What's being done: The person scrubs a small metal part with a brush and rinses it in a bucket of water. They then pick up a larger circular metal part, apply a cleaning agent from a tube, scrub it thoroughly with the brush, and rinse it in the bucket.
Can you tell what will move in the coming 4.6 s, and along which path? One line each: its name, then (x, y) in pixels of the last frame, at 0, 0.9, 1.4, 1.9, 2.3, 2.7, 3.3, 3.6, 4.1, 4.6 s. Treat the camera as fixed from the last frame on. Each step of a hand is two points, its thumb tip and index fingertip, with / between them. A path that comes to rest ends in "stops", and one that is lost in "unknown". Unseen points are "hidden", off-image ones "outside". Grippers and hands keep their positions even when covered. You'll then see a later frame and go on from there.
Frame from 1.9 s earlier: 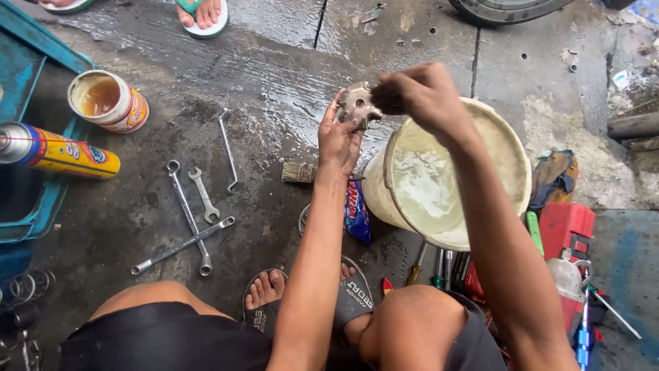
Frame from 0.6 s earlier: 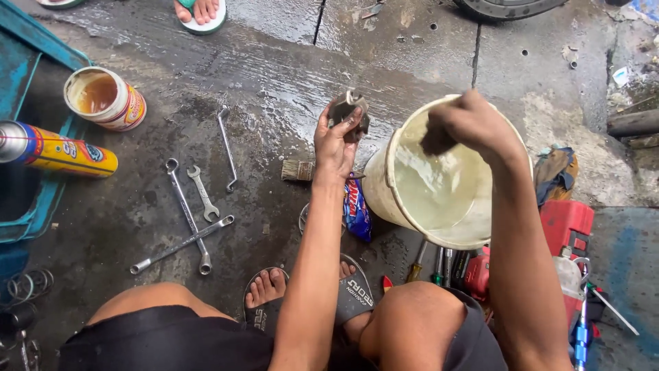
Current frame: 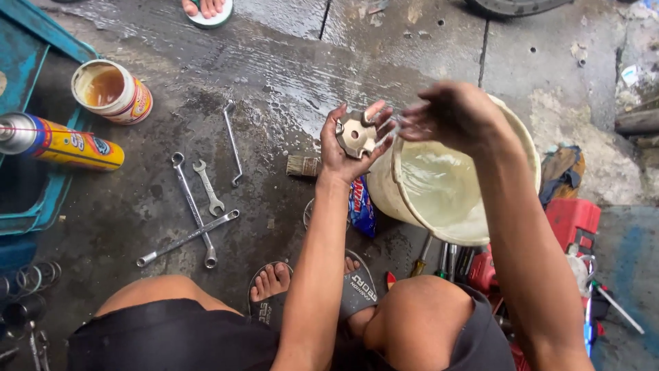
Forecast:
small notched metal plate: (356, 135) (348, 111) (362, 70) (367, 102) (363, 106) (364, 104) (377, 100) (359, 104) (371, 111) (385, 106)
left hand: (341, 104)/(376, 99) (350, 109)/(343, 99) (374, 79)/(362, 71) (373, 83)/(364, 89) (355, 80)/(384, 70) (338, 71)/(363, 76) (356, 69)/(369, 87) (346, 65)/(359, 83) (363, 80)/(382, 78) (380, 66)/(386, 85)
right hand: (414, 88)/(403, 106) (433, 128)/(432, 141) (403, 50)/(392, 75) (420, 148)/(425, 163) (420, 71)/(412, 85) (438, 104)/(433, 121) (430, 68)/(419, 83) (408, 66)/(397, 83) (416, 144)/(420, 159) (406, 49)/(392, 69)

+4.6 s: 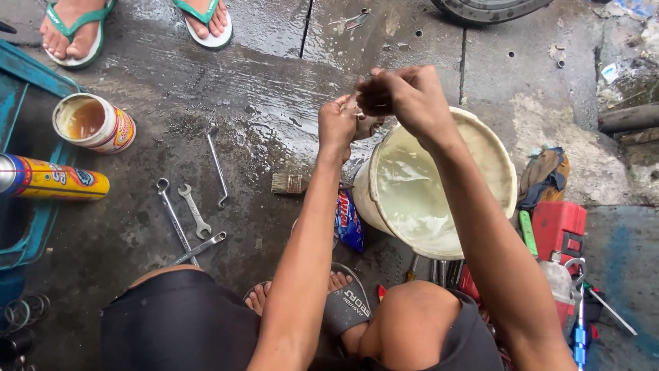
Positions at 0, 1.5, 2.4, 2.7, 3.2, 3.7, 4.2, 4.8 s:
small notched metal plate: (366, 122) (423, 176) (423, 168) (422, 175) (405, 169) (407, 169) (406, 167) (408, 181)
left hand: (357, 84)/(366, 101) (413, 178)/(401, 174) (406, 160)/(395, 159) (408, 157)/(393, 163) (374, 153)/(379, 158) (390, 158)/(390, 170) (388, 154)/(387, 166) (394, 152)/(392, 166)
right hand: (377, 70)/(365, 90) (413, 167)/(411, 173) (416, 152)/(407, 165) (410, 169)/(406, 184) (414, 147)/(406, 154) (413, 147)/(408, 154) (410, 149)/(404, 156) (412, 171)/(405, 176)

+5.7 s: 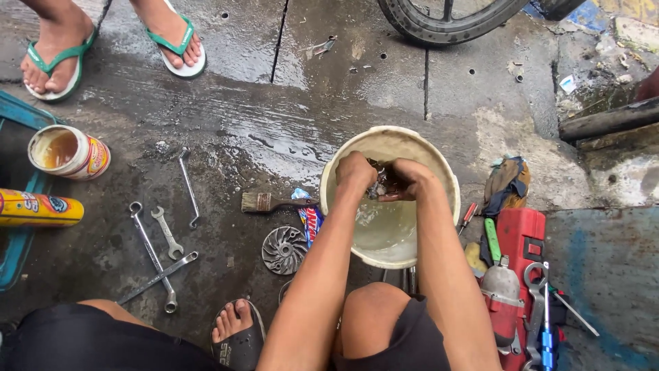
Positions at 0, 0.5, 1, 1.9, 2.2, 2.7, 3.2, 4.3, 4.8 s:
small notched metal plate: (382, 179) (385, 178) (397, 159) (376, 177) (415, 168) (382, 198) (397, 168) (384, 171) (410, 177)
left hand: (369, 169)/(363, 170) (366, 173)/(362, 171) (380, 159)/(379, 156) (370, 161)/(370, 165) (362, 122)/(394, 139) (385, 155)/(372, 151) (378, 141)/(389, 155) (368, 128)/(383, 145) (368, 131)/(386, 141)
right hand: (384, 158)/(381, 172) (385, 167)/(387, 171) (404, 152)/(403, 153) (376, 178)/(379, 180) (408, 176)/(417, 177) (384, 200)/(383, 196) (413, 177)/(411, 173) (391, 183)/(385, 175) (412, 180)/(416, 182)

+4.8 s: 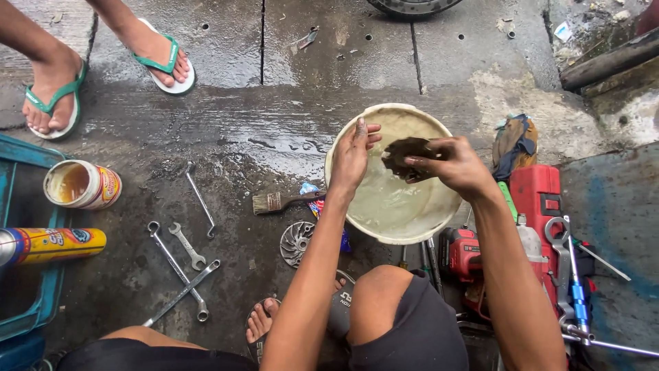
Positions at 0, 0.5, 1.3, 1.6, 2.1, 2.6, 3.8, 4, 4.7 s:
small notched metal plate: (409, 160) (398, 160) (401, 179) (415, 180) (452, 164) (497, 208) (390, 153) (387, 142) (291, 151)
white plastic bucket: (395, 173) (395, 173) (395, 173) (395, 173) (399, 183) (443, 221) (422, 205) stops
left hand: (361, 120)/(380, 127) (380, 128)/(388, 129) (379, 129)/(387, 133) (357, 145)/(354, 139) (346, 170)/(343, 168) (392, 207)/(377, 199) (367, 172)/(366, 130) (334, 147)/(332, 116) (271, 148)/(278, 127)
right hand: (411, 162)/(415, 163) (409, 167)/(401, 160) (416, 184)/(405, 172) (435, 184)/(431, 173) (462, 164)/(471, 159) (511, 204)/(524, 193) (410, 157)/(400, 137) (416, 150)/(397, 121) (296, 141)/(308, 138)

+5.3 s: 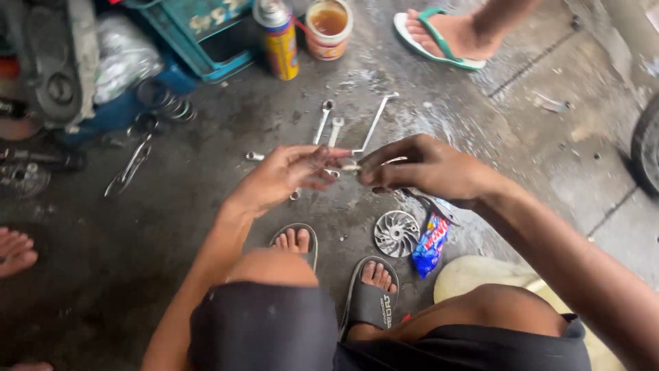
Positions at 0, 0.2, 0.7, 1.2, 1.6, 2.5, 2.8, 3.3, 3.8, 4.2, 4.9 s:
small notched metal plate: (360, 166) (318, 172) (262, 146) (261, 99) (254, 91) (271, 86) stops
round dark metal clutch bell with holes: hidden hidden outside outside outside outside outside outside outside outside (96, 154)
left hand: (325, 154)/(337, 158) (286, 182)/(290, 173) (233, 148)/(229, 141) (231, 96)/(224, 92) (228, 91)/(221, 86) (124, 188)/(118, 183) (75, 210)/(62, 203) (27, 225)/(12, 218) outside outside unknown
right hand: (367, 189)/(363, 184) (305, 196)/(307, 172) (236, 157)/(245, 115) (237, 104)/(249, 72) (234, 99)/(244, 70) (164, 175)/(157, 158) (151, 178)/(145, 160) (176, 160)/(169, 147) (194, 159)/(187, 149) (217, 166)/(211, 159) (232, 152)/(228, 146)

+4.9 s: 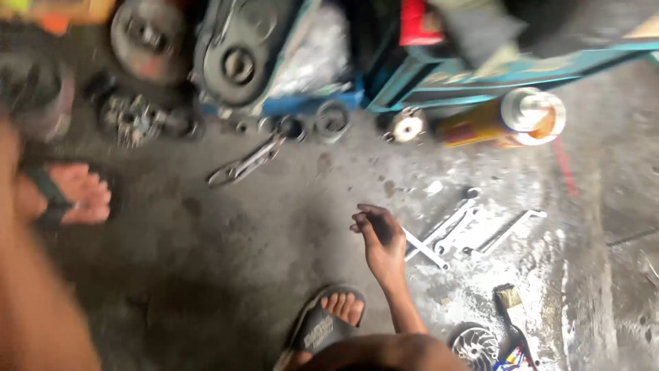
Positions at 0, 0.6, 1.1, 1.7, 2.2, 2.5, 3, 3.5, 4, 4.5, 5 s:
round dark metal clutch bell with holes: (243, 176) (528, 359) outside outside outside outside outside outside outside outside outside
right hand: (360, 220)/(359, 210) (543, 363)/(534, 366) outside outside outside outside outside outside outside outside outside

